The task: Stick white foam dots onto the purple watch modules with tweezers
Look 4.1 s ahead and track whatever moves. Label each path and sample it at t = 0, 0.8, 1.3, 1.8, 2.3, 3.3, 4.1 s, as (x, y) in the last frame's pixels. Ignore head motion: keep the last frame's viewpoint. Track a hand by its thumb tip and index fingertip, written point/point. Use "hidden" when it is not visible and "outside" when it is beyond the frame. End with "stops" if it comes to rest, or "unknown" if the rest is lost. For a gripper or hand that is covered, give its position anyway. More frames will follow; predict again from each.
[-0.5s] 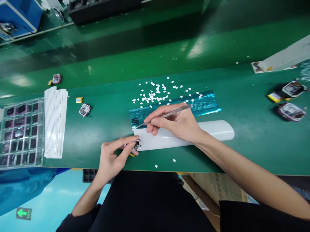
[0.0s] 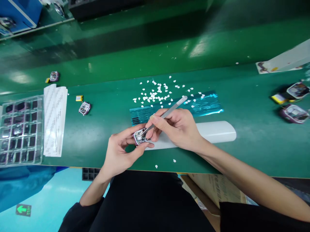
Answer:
purple watch module with yellow battery: (140, 136) (142, 135) (141, 135) (130, 127) (134, 129) (131, 102) (127, 104)
metal tweezers: (165, 115) (164, 113) (168, 119) (153, 113) (153, 117) (158, 134) (156, 136)
left hand: (149, 144)/(148, 125) (147, 140)/(150, 125) (141, 137)/(146, 128) (128, 128)/(134, 125) (130, 130)/(138, 127) (132, 103)/(131, 106) (133, 106)/(125, 112)
right hand: (147, 119)/(148, 130) (148, 117)/(149, 130) (157, 119)/(151, 131) (148, 112)/(144, 121) (146, 119)/(140, 121) (148, 132)/(138, 131) (145, 132)/(141, 126)

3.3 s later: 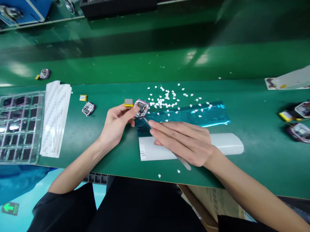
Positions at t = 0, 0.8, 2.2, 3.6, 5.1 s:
purple watch module with yellow battery: (141, 108) (137, 110) (89, 73) stops
purple watch module with yellow battery: (88, 108) (88, 108) (87, 110) (146, 128) (145, 132)
metal tweezers: (167, 144) (164, 146) (167, 138) (163, 139) (165, 134)
left hand: (141, 109)/(139, 112) (142, 111)/(132, 117) (93, 107)/(85, 108) (149, 125)/(155, 125) (148, 129)/(151, 128)
right hand: (156, 140)/(146, 139) (152, 139)/(148, 134) (155, 133)/(152, 129) (168, 128)/(153, 125) (173, 122)/(159, 115)

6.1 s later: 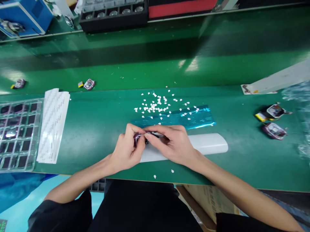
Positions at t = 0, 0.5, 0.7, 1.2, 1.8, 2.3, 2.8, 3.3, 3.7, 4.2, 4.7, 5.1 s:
purple watch module with yellow battery: (140, 137) (134, 157) (137, 168) (137, 165) (136, 162) (136, 155) (137, 148) (144, 147) (143, 148) (140, 149) (135, 141) (131, 151)
metal tweezers: (157, 135) (158, 139) (161, 138) (154, 131) (154, 130) (152, 129) (166, 127) (165, 126) (165, 126) (168, 124) (154, 132) (155, 136)
left hand: (142, 137)/(142, 135) (134, 156)/(143, 151) (131, 167)/(141, 163) (133, 164)/(143, 161) (131, 162)/(141, 157) (132, 157)/(140, 150) (144, 148)/(145, 145) (154, 153)/(153, 143) (150, 152)/(153, 143) (136, 149)/(143, 142) (129, 140)/(137, 139) (128, 137)/(134, 138)
right hand: (147, 134)/(144, 134) (148, 140)/(148, 153) (154, 128)/(153, 144) (144, 129)/(144, 142) (144, 130)/(145, 141) (144, 127)/(144, 139) (159, 124)/(154, 136) (156, 126)/(152, 137) (154, 128)/(151, 138) (157, 125)/(151, 134) (147, 133)/(140, 133) (150, 132)/(143, 130)

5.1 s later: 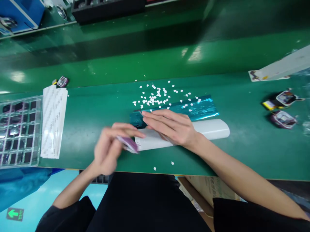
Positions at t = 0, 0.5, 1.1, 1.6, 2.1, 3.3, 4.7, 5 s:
purple watch module with yellow battery: (129, 144) (129, 105) (130, 109) (131, 109) (130, 108) (90, 68) stops
metal tweezers: (154, 129) (156, 136) (152, 135) (151, 136) (154, 131) hidden hidden hidden
shiny blue film strip: (175, 111) (175, 111) (175, 111) (175, 111) (175, 111) (175, 111) (198, 1) outside
white sticker backing sheet: (182, 135) (182, 135) (182, 135) (182, 135) (182, 135) (185, 137) (178, 124) (177, 123)
left hand: (125, 129)/(132, 131) (131, 107)/(129, 110) (134, 110)/(129, 111) (136, 110)/(131, 112) (135, 111)/(129, 105) (164, 151)/(179, 141) (154, 132)/(161, 121) (157, 138)/(160, 119)
right hand: (149, 125)/(141, 122) (146, 134)/(141, 130) (143, 133)/(139, 131) (143, 133)/(137, 129) (145, 128)/(139, 124) (248, 78)/(241, 76) outside outside

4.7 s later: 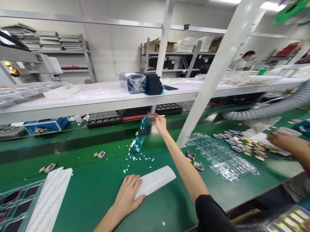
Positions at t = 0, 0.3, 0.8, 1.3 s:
metal tweezers: hidden hidden (163, 120) (155, 120)
shiny blue film strip: (140, 135) (136, 126) (140, 127) (139, 130)
white sticker backing sheet: (153, 182) (152, 181) (148, 167) (121, 130)
left hand: (142, 194)/(143, 182) (145, 200)/(143, 181) (135, 181)/(136, 172) (133, 138)/(130, 137)
right hand: (151, 114)/(150, 114) (149, 117)/(148, 117) (154, 119)/(152, 121) (148, 118)/(146, 124)

